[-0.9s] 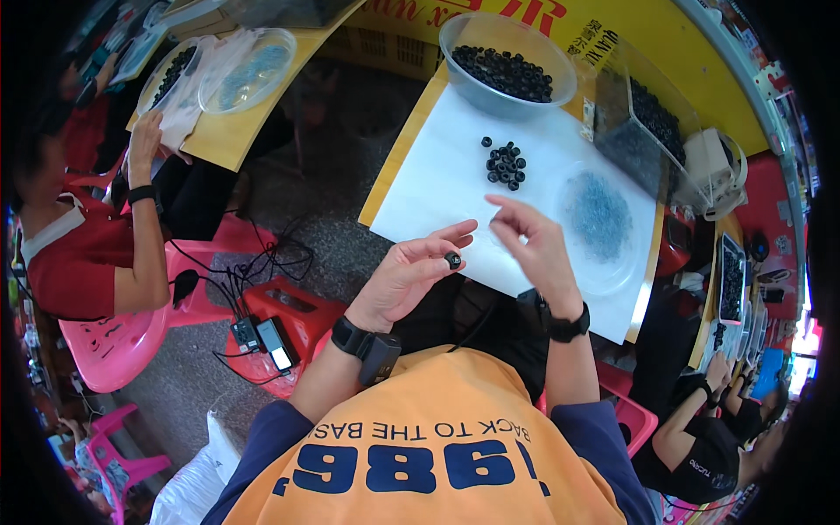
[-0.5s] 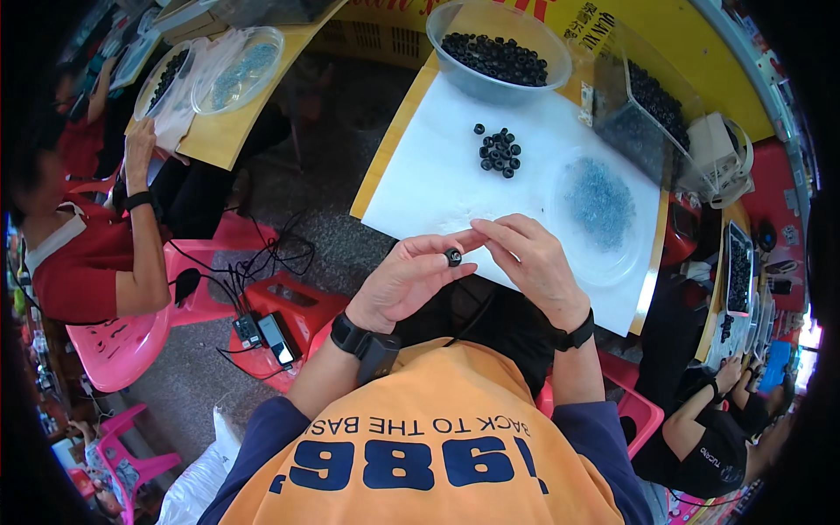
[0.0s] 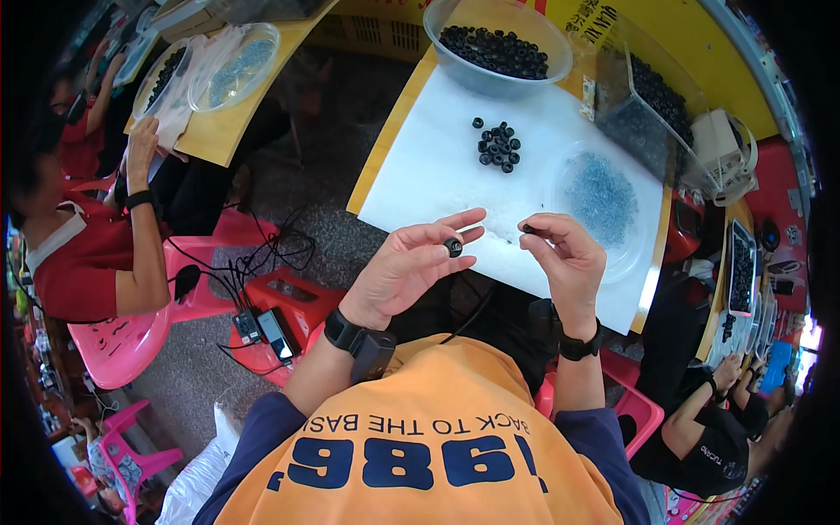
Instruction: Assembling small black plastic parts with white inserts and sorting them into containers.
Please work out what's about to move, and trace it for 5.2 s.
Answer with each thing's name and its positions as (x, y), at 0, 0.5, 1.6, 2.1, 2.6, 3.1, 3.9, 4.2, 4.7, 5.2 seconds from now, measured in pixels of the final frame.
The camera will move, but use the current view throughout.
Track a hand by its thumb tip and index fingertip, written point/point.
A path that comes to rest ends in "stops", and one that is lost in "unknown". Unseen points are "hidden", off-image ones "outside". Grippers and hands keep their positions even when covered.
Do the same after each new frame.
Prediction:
round black plastic cap: (453, 247) (468, 255) (472, 248) (468, 251) (472, 262) (473, 274) (494, 242) (479, 256) (462, 268) (547, 254)
small black plastic insert: (529, 230) (498, 243) (486, 249) hidden hidden hidden hidden hidden hidden hidden
left hand: (443, 250)/(459, 243) (460, 265)/(475, 250) (466, 259)/(476, 241) (462, 258)/(474, 244) (457, 259)/(472, 261) (459, 265)/(472, 271) (460, 240)/(472, 251) (505, 307)/(494, 203) (498, 296)/(502, 263) (447, 226)/(485, 210)
right hand: (525, 239)/(528, 222) (502, 253)/(499, 235) (489, 257)/(490, 245) (475, 269)/(479, 258) (469, 282)/(473, 241) (467, 291)/(463, 257) (488, 255)/(487, 227) (474, 268)/(468, 237) (458, 280)/(452, 258) (540, 268)/(542, 229)

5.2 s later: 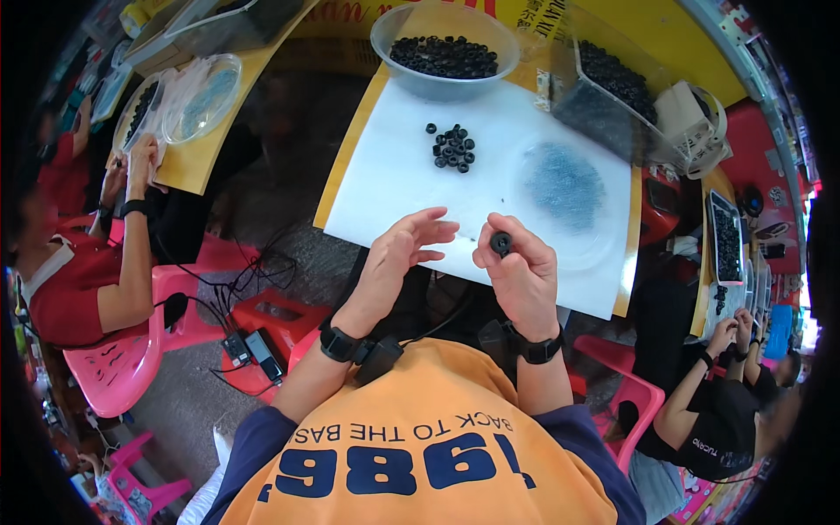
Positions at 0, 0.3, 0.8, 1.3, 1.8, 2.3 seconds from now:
round black plastic cap: (500, 243) (519, 221) hidden hidden hidden hidden
round black plastic cap: hidden hidden hidden (465, 137) (453, 215) (454, 255)
left hand: (397, 227)/(441, 210) (384, 214)/(434, 225) (395, 221)/(428, 236) (404, 234)/(423, 239) (424, 222)/(433, 218) (440, 248)/(448, 241)
right hand: (496, 258)/(491, 218) (522, 235)/(515, 203) (502, 128)/(500, 110) (469, 139)/(473, 133) (454, 231)/(458, 210) (460, 264)/(465, 251)

